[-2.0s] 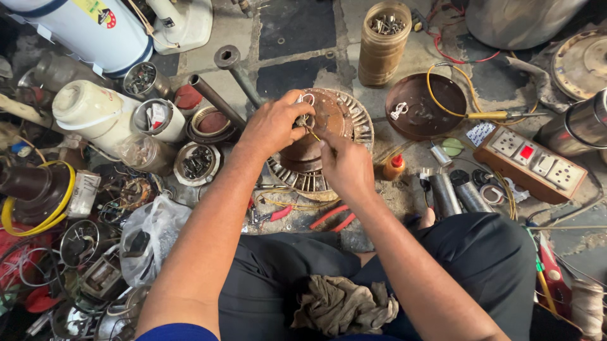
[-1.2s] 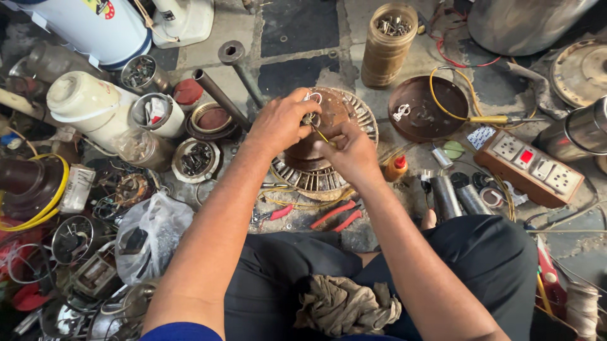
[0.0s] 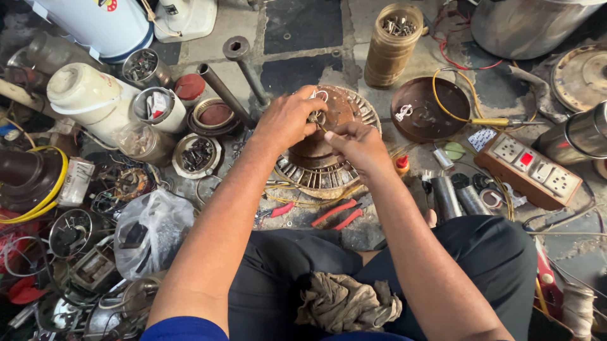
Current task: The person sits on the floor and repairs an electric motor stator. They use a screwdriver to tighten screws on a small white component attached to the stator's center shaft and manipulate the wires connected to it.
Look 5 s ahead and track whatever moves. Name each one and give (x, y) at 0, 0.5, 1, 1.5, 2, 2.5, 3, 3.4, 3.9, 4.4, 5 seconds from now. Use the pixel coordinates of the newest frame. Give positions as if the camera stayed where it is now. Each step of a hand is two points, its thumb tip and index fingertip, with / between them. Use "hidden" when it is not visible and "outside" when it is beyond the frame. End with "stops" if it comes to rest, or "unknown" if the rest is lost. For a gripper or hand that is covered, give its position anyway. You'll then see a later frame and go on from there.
yellow screwdriver: (327, 134) (358, 116) (352, 114) (354, 116) (351, 117) (349, 121) (345, 114) (336, 113) (353, 125) (327, 141) (325, 137)
left hand: (312, 128)/(323, 108) (317, 127)/(319, 81) (312, 136)/(301, 103) (325, 135)/(321, 127) (325, 137)/(325, 131) (322, 135)/(318, 132) (303, 129)/(297, 90) (303, 128)/(302, 93) (309, 130)/(301, 92) stops
right hand: (329, 133)/(330, 136) (350, 122)/(352, 121) (337, 122)/(336, 122) (337, 124)/(335, 122) (335, 126)/(336, 131) (331, 131)/(333, 133) (325, 124)/(330, 116) (319, 123)/(323, 123) (342, 132)/(346, 108) (329, 150)/(329, 134) (330, 144)/(324, 132)

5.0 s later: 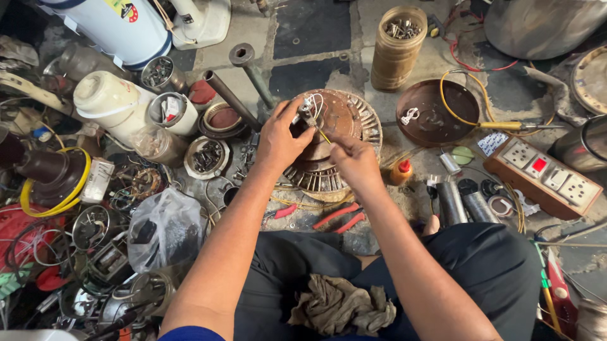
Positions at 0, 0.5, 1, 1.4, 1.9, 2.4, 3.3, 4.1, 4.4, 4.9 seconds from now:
yellow screwdriver: (327, 140) (328, 141) (367, 111) (339, 116) (364, 117) (385, 120) (411, 123) (404, 175) (387, 196) (370, 225)
small white terminal block: (410, 116) (410, 116) (410, 116) (410, 116) (410, 116) (410, 116) hidden (383, 175) (364, 184) (360, 192)
dirty beige rag: (342, 305) (342, 305) (342, 305) (342, 305) (342, 305) (365, 317) (359, 292) (340, 311) stops
left hand: (311, 129)/(301, 97) (313, 131)/(303, 96) (312, 132)/(304, 95) (308, 135)/(303, 98) (312, 134)/(301, 94) (352, 314)/(362, 283) (375, 304)/(370, 283) (372, 204)/(375, 168) (354, 205)/(350, 184) (357, 212)/(352, 194)
right hand: (331, 147)/(326, 135) (326, 150)/(327, 134) (351, 119)/(355, 109) (328, 128)/(332, 122) (349, 125)/(347, 119) (381, 213)/(371, 203) (411, 129)/(405, 120) (376, 189)/(372, 170) (369, 204)/(371, 168) (366, 230)/(361, 211)

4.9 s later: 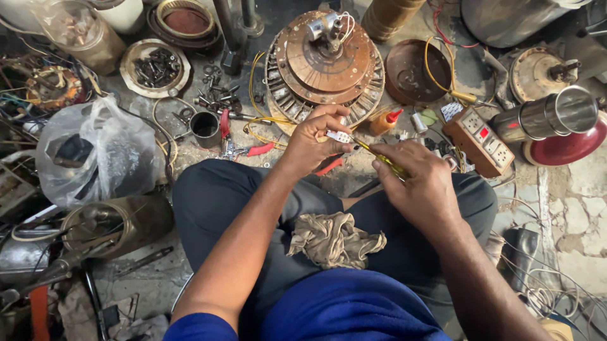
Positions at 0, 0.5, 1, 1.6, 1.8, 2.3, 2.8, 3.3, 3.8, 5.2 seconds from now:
yellow screwdriver: (383, 160) (380, 161) (380, 159) (381, 164) (376, 163) (376, 162) (369, 157) (370, 156) (354, 185) hidden
small white terminal block: (339, 136) (339, 139) (341, 139) (342, 146) (343, 148) (342, 147) (342, 147) (344, 147) hidden (326, 166)
left hand: (351, 151)/(349, 134) (353, 154)/(348, 137) (354, 154)/(351, 136) (354, 162)/(349, 143) (354, 164)/(347, 145) (353, 160)/(349, 145) (353, 161)/(349, 146) (354, 162)/(350, 146) (343, 161)/(342, 155) (316, 154)/(331, 155)
right hand: (378, 165)/(376, 146) (374, 166)/(370, 149) (377, 166)/(371, 147) (373, 166)/(374, 154) (372, 171)/(371, 159) (369, 167)/(377, 150) (373, 165)/(377, 152) (374, 164)/(384, 161) (358, 148)/(344, 148) (330, 177)/(329, 173)

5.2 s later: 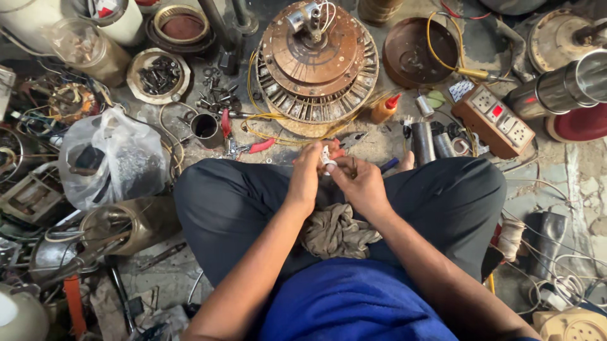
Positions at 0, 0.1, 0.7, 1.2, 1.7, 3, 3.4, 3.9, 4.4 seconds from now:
yellow screwdriver: hidden hidden (391, 188) (388, 186) (385, 188) hidden hidden (367, 171) (352, 164)
small white terminal block: (327, 157) (326, 160) (391, 131) (382, 134) (373, 137) (356, 157) (349, 159) (311, 137) (313, 139)
left hand: (315, 146)/(332, 146) (300, 140)/(326, 141) (310, 155)/(324, 122) (321, 151)/(329, 119) (319, 151)/(326, 125) (328, 151)/(343, 150) (336, 155)/(343, 167) (304, 131)/(301, 136) (304, 131)/(302, 134)
right hand: (330, 168)/(330, 165) (334, 171)/(335, 170) (393, 141)/(387, 148) (383, 145)/(384, 153) (374, 147)/(370, 145) (354, 155)/(350, 142) (359, 161)/(350, 138) (357, 177)/(358, 157) (341, 168)/(341, 151)

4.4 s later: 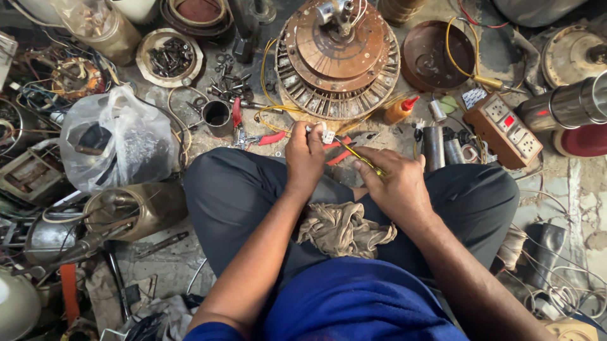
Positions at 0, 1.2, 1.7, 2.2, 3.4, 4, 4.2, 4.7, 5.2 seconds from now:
yellow screwdriver: (367, 163) (367, 160) (361, 153) (377, 152) (381, 165) (377, 165) (377, 165) (374, 163) (379, 149)
small white terminal block: (325, 135) (333, 140) (336, 140) (340, 139) (338, 138) (340, 140) (340, 142) (342, 143) (346, 144)
left hand: (317, 126)/(314, 130) (327, 128)/(321, 132) (328, 129)/(324, 131) (333, 128)/(326, 131) (331, 129)/(327, 133) (333, 130)/(328, 134) (334, 131)/(329, 134) (335, 132)/(330, 133) (340, 133)/(333, 134)
right hand: (356, 167)/(357, 149) (361, 165)/(361, 150) (367, 157)/(367, 147) (370, 155)/(378, 140) (375, 169)/(376, 154) (366, 166)/(364, 149) (368, 168)/(365, 152) (366, 166)/(368, 152) (363, 153)/(373, 147)

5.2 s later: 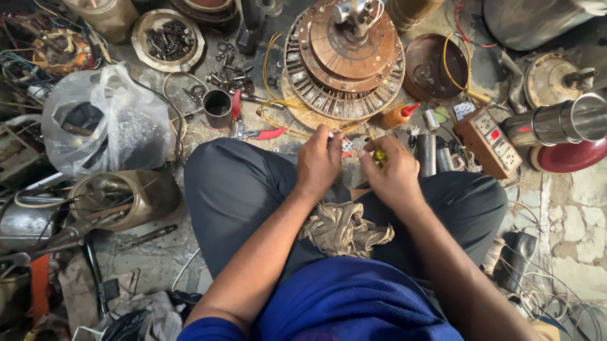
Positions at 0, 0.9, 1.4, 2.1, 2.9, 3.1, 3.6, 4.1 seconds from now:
yellow screwdriver: (377, 152) (373, 138) (380, 170) (380, 170) (376, 167) (382, 162) (357, 157) (375, 166)
right hand: (363, 155)/(372, 150) (370, 155)/(361, 144) (374, 174)/(373, 159) (374, 173)/(373, 159) (369, 171)/(377, 154) (379, 165)/(383, 149) (351, 157)/(355, 144) (360, 147)/(351, 137)

